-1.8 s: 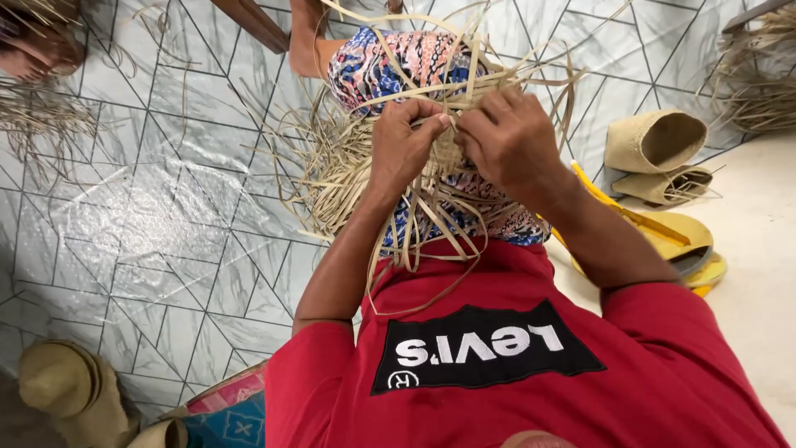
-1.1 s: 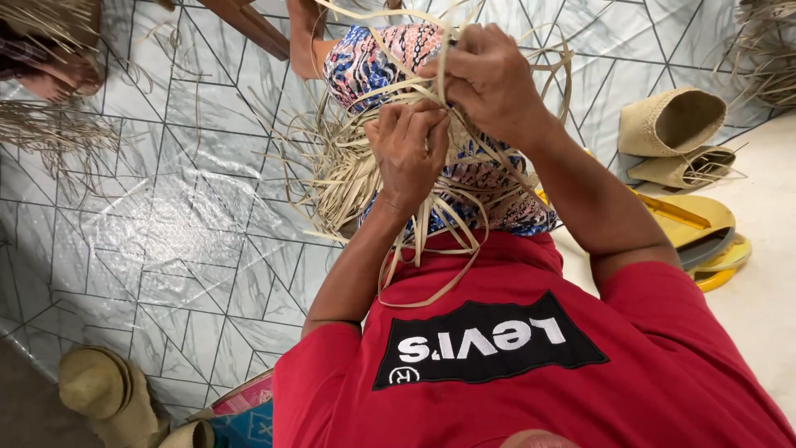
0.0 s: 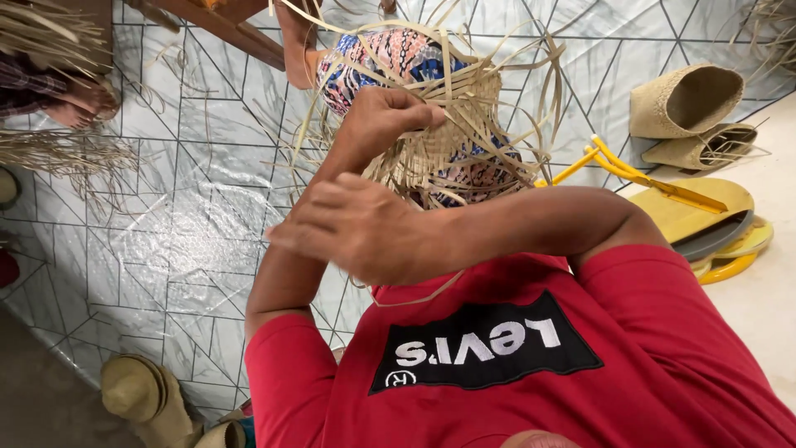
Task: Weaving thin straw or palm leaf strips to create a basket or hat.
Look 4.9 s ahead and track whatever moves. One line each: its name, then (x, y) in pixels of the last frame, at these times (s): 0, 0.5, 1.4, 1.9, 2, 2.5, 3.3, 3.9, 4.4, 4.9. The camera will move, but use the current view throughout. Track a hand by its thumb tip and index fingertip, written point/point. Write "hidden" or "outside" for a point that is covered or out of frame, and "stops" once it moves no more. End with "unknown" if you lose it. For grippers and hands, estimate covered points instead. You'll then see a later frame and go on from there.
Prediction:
left hand: (438, 114)/(430, 122) (428, 108)/(424, 120) (424, 112)/(423, 110) (421, 101)/(420, 102) (421, 102)/(422, 97) (418, 102)/(413, 95) (415, 105)/(405, 93) (420, 103)/(404, 85) (418, 101)/(411, 117) (417, 107)/(411, 118)
right hand: (293, 237)/(276, 233) (306, 405)/(260, 419) (468, 119)/(470, 114) (443, 109)/(449, 99) (441, 95)/(447, 91) (426, 102)/(413, 57) (428, 75)/(414, 88) (422, 82)/(412, 78) (421, 21)/(411, 22) (430, 9)/(413, 10)

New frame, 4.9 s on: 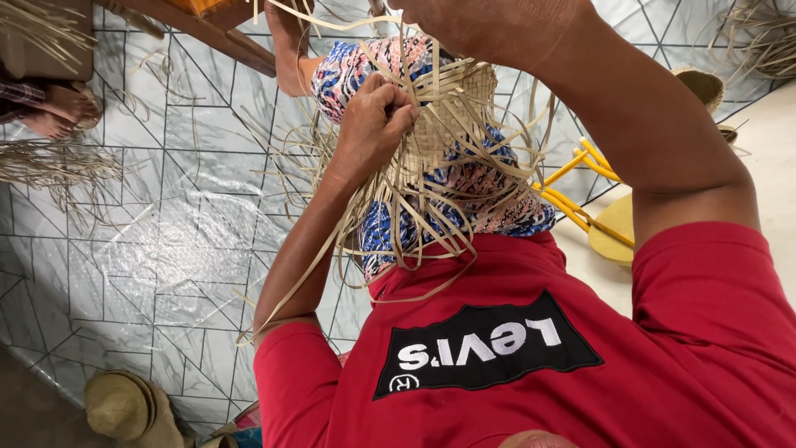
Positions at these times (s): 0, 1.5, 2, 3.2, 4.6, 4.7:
partly woven straw piece: (435, 129) (425, 143) (427, 139) (425, 146) (416, 152) (413, 151)
left hand: (412, 110)/(406, 121) (420, 118)/(415, 105) (426, 100)/(404, 101) (408, 116)/(409, 105) (433, 134)/(444, 133) (429, 129)/(433, 126)
right hand: (424, 13)/(407, 13) (458, 88)/(456, 90) (453, 81)/(454, 73) (458, 51)/(462, 42) (420, 115)/(399, 77) (426, 125)/(402, 64)

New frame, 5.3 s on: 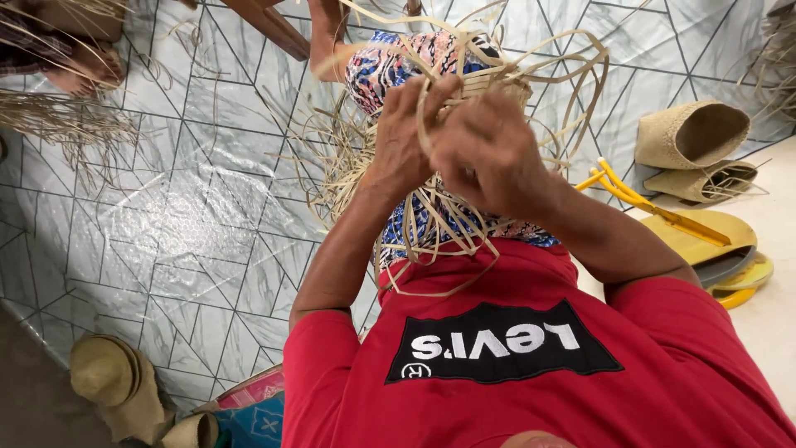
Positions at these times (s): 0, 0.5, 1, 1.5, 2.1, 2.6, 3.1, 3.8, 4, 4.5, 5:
partly woven straw piece: (442, 137) (452, 133) (439, 132) (429, 124) (422, 122) (444, 104) (453, 110) (454, 114) (462, 111) (465, 119) (462, 121)
left hand: (463, 114)/(460, 112) (464, 105)/(471, 92) (283, 155)/(271, 111) (125, 325)/(80, 359) (264, 286)/(242, 273) (442, 105)/(427, 88) (467, 91)/(460, 93) (436, 99)/(428, 82) (469, 86)/(458, 78) (457, 104)/(442, 97) (453, 111)/(434, 109)
right hand: (438, 150)/(445, 159) (595, 297)/(564, 288) (524, 181)/(505, 183) (525, 196)/(508, 188) (657, 112)/(651, 122) unknown

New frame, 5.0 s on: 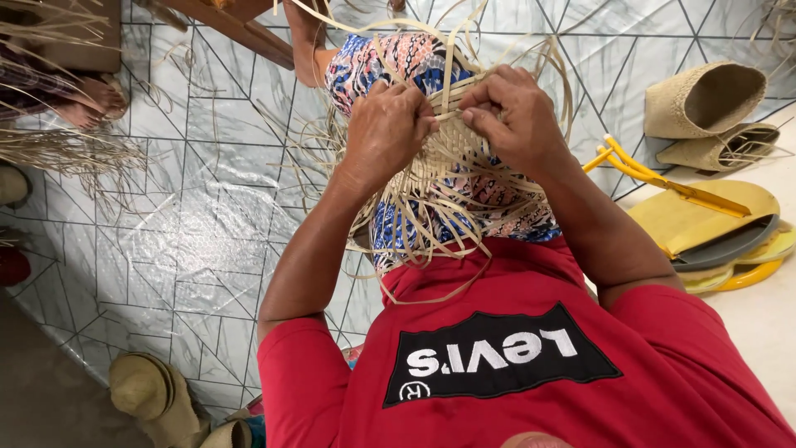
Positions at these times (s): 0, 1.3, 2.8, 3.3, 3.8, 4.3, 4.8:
partly woven straw piece: (448, 134) (435, 138) (424, 151) (424, 148) (429, 147) (434, 146) (438, 141)
left hand: (439, 123)/(420, 122) (428, 121)/(421, 117) (410, 143)/(420, 110) (420, 135)/(423, 117) (436, 115)/(427, 121) stops
right hand: (469, 115)/(469, 113) (449, 132)/(456, 133) (428, 134)/(446, 135) (429, 136)/(444, 140) (439, 95)/(447, 93) (433, 98)/(450, 98) (438, 85)/(442, 95)

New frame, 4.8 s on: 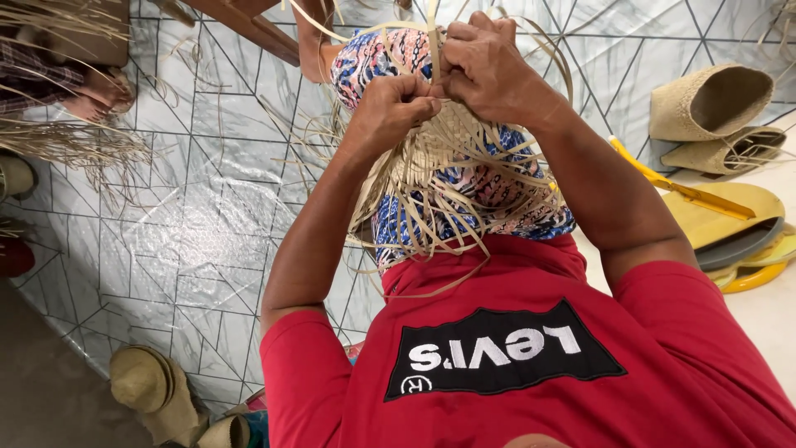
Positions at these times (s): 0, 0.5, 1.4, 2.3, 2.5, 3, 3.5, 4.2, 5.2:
right hand: (446, 78)/(449, 88) (436, 92)/(438, 73) (432, 78)/(444, 64) (448, 146)/(449, 140) (443, 166)/(449, 161) (461, 118)/(473, 123) (459, 72)/(452, 74) (442, 98)/(446, 78) (455, 57)/(462, 31)

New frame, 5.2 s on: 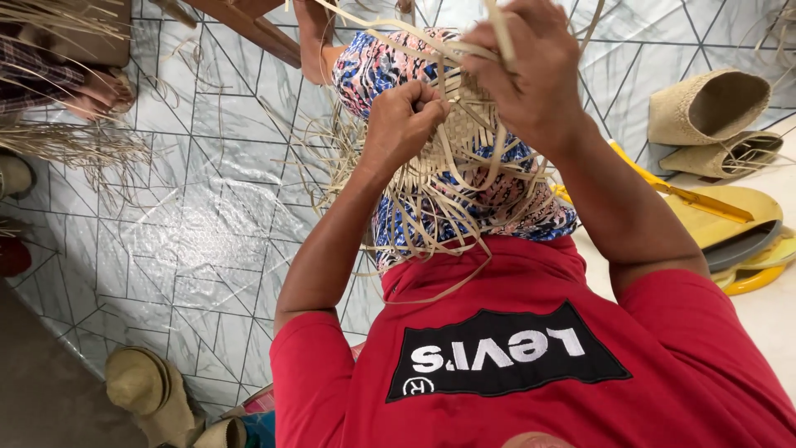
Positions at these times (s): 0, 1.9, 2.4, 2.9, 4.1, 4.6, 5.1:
partly woven straw piece: (450, 131) (447, 135) (430, 141) (430, 140) hidden (427, 126) (428, 131)
left hand: (445, 107)/(441, 113) (451, 94)/(447, 87) outside/(446, 15) (515, 4)/(510, 5) unknown
right hand: (460, 60)/(468, 35) (519, 157)/(524, 154) (447, 151)/(438, 132) (457, 169)/(453, 143) outside (480, 87)/(473, 87) (456, 77)/(453, 79)

